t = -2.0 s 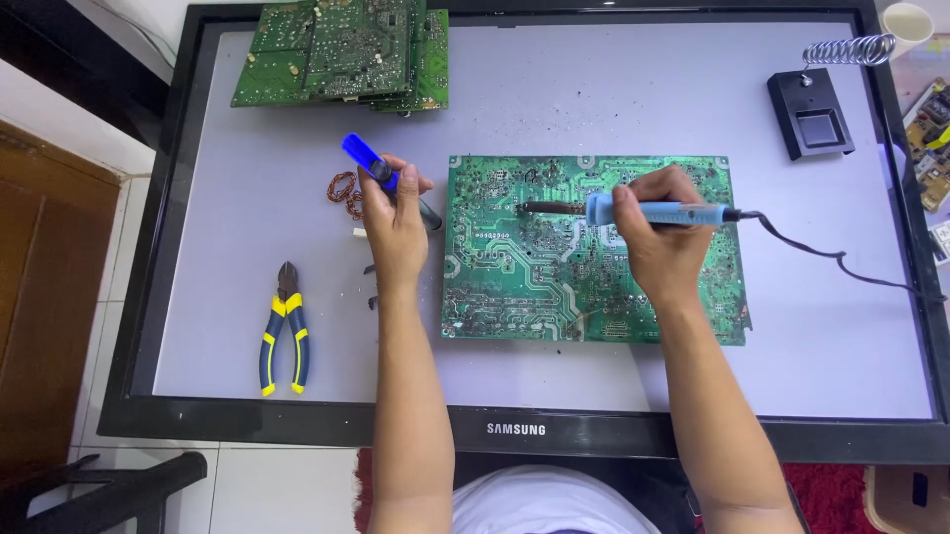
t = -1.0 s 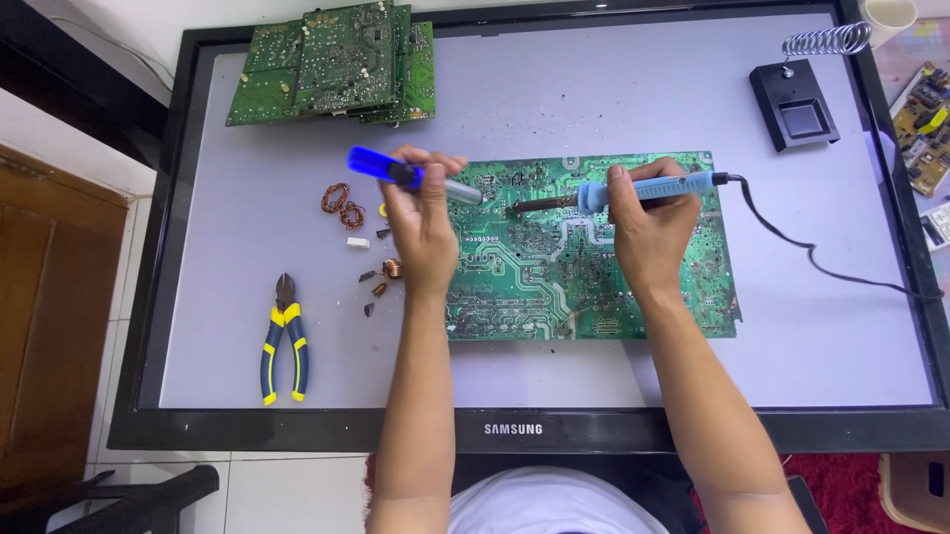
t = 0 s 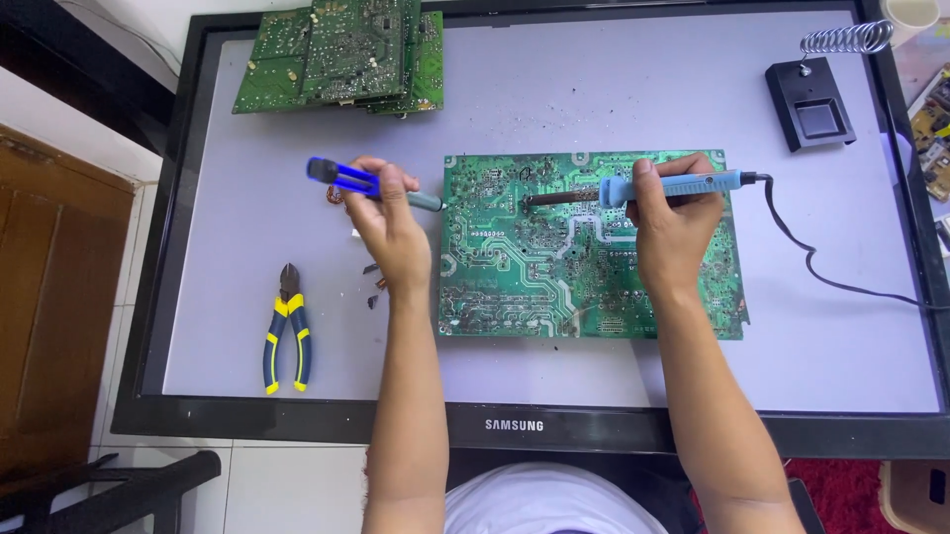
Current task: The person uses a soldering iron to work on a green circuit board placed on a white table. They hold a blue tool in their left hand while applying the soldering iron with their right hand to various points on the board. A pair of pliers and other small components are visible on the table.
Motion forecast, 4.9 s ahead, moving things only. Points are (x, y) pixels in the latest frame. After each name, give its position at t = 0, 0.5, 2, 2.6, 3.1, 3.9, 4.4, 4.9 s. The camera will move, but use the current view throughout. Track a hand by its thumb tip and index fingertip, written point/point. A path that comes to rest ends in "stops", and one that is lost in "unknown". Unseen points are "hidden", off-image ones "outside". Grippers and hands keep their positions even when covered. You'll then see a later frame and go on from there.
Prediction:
blue and grey desoldering pump: (377, 185) (390, 208) (389, 190) (396, 193) (395, 193) (393, 193) stops
left hand: (386, 170)/(386, 165) (341, 200)/(408, 208) (376, 175)/(402, 173) (385, 178)/(410, 179) (384, 180)/(411, 178) (381, 181)/(407, 179) stops
right hand: (641, 157)/(646, 176) (662, 150)/(679, 163) (660, 159)/(688, 161) (660, 155)/(688, 159) stops

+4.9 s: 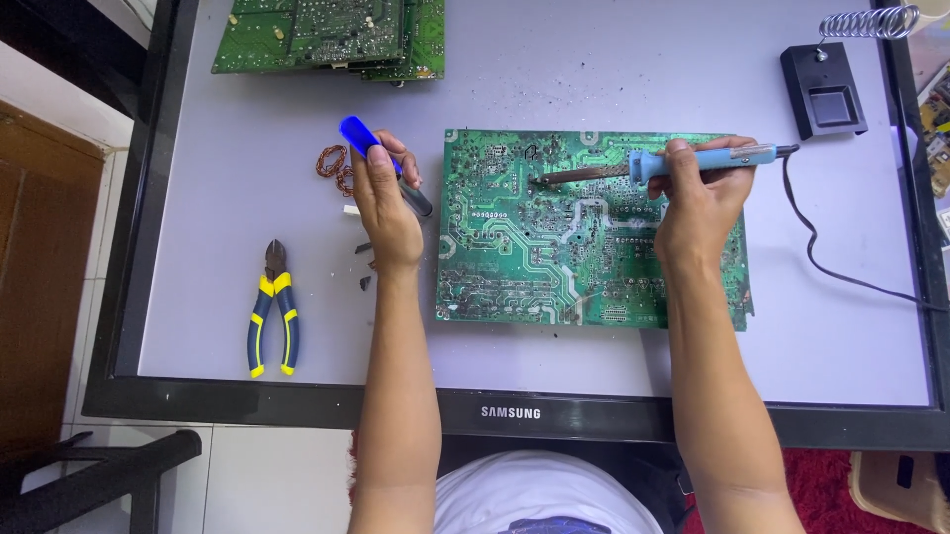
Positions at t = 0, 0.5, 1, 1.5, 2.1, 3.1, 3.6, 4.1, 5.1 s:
blue and grey desoldering pump: (386, 166) (384, 166) (388, 165) (387, 167) (387, 167) (351, 143) (339, 155) (380, 169) (384, 176)
left hand: (374, 153)/(402, 149) (370, 153)/(399, 149) (373, 152)/(401, 149) (372, 151)/(400, 149) (370, 151)/(399, 151) (370, 132)/(348, 111) (352, 146)/(338, 130) (392, 155)/(384, 144) (401, 168)/(393, 155)

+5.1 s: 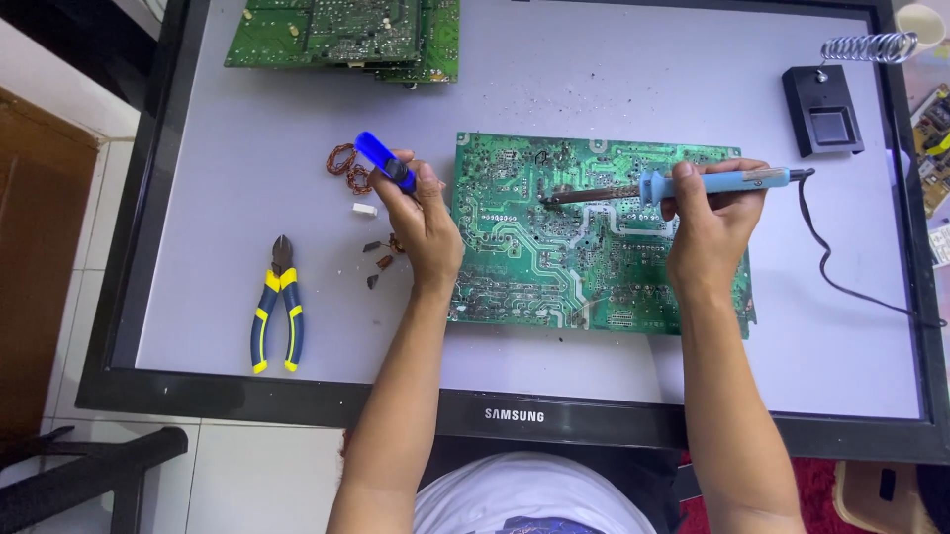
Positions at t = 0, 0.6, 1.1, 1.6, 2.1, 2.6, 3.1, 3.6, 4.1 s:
right hand: (687, 157)/(716, 166) (685, 177)/(723, 184) (674, 179)/(717, 186) (658, 168)/(701, 173) (679, 164)/(713, 177) (684, 164)/(717, 172) (674, 176)/(702, 173) (675, 197)/(701, 193) (689, 159)/(702, 177)

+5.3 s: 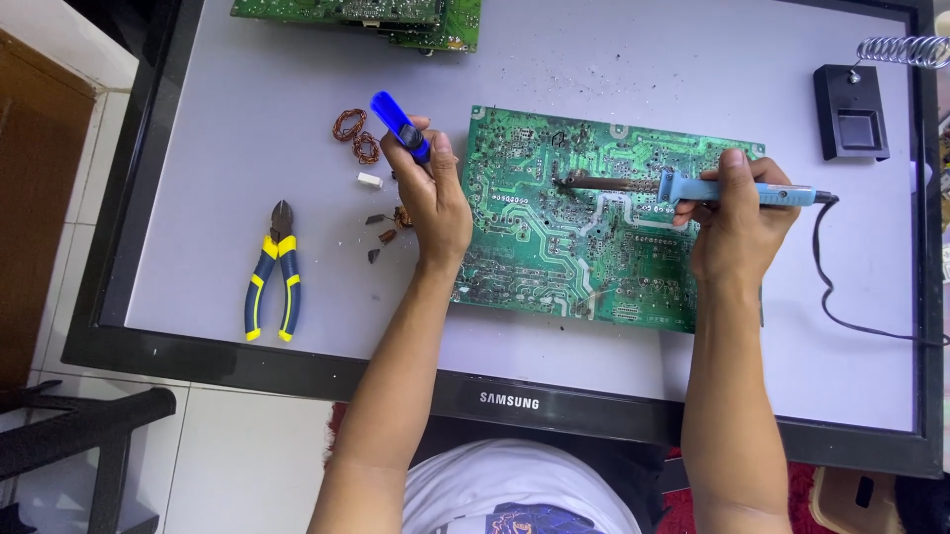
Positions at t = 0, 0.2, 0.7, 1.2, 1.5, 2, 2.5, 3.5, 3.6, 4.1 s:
light blue soldering iron: (687, 188) (687, 197) (689, 194) (685, 198) (676, 194) (687, 185) (684, 201) (698, 211) (711, 205) (702, 210)
right hand: (734, 152)/(719, 189) (735, 162)/(720, 206) (741, 162)/(722, 195) (718, 165)/(720, 207) (680, 163)/(695, 196) (709, 145)/(716, 191) (716, 175)/(716, 208) (753, 173)/(740, 209) (769, 173)/(754, 208) (757, 175)/(744, 208)

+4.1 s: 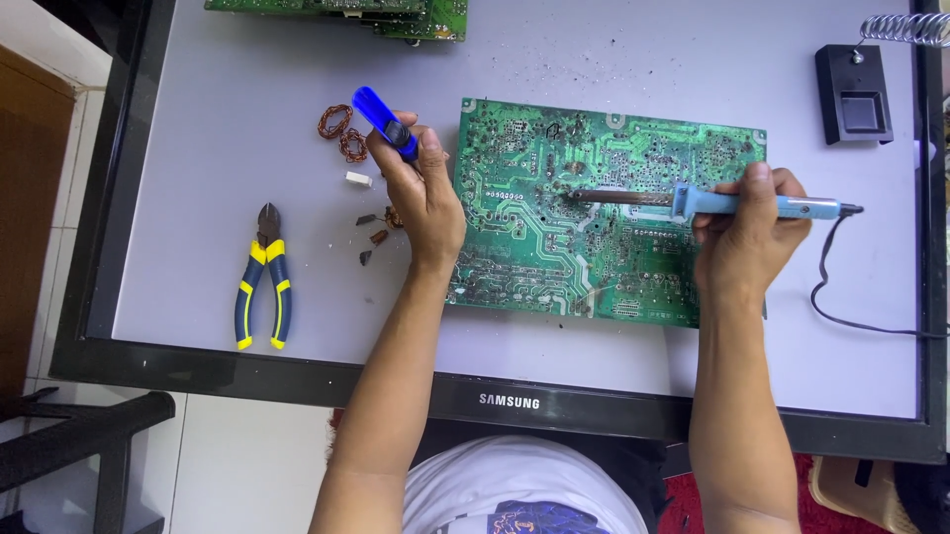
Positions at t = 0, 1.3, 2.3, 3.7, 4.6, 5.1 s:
right hand: (758, 165)/(745, 199) (745, 161)/(740, 194) (736, 167)/(734, 203) (741, 164)/(737, 198) (733, 164)/(733, 200) (742, 164)/(733, 197)

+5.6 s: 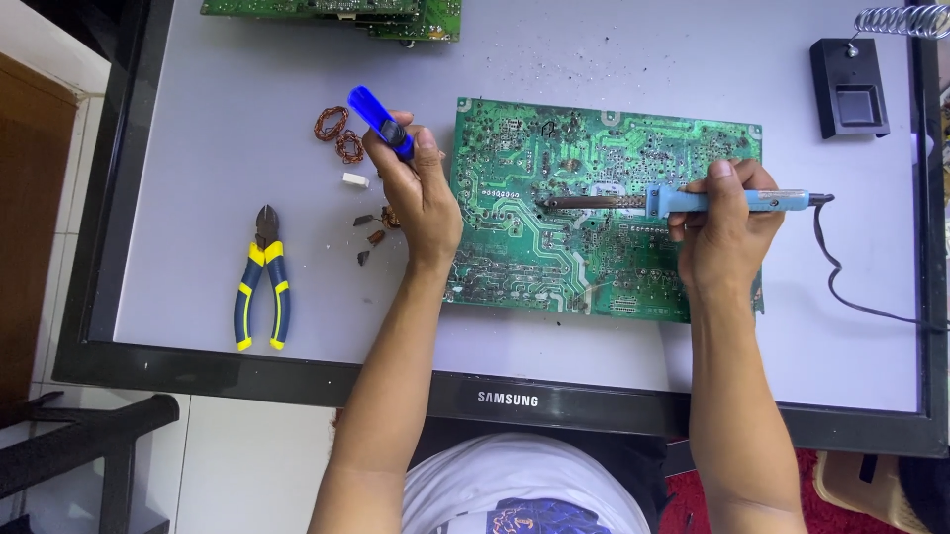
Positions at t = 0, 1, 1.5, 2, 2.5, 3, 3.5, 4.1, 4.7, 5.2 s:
light blue soldering iron: (675, 202) (670, 211) (673, 226) (644, 251) (637, 272) (642, 274) (648, 245) (659, 235) (669, 228) (674, 202)
right hand: (717, 161)/(717, 196) (714, 175)/(694, 209) (713, 192)/(705, 233) (669, 239)/(672, 258) (647, 263)/(653, 278) (651, 267)/(657, 282) (671, 230)/(667, 246) (689, 217)/(673, 230) (703, 200)/(690, 227) (716, 164)/(715, 198)

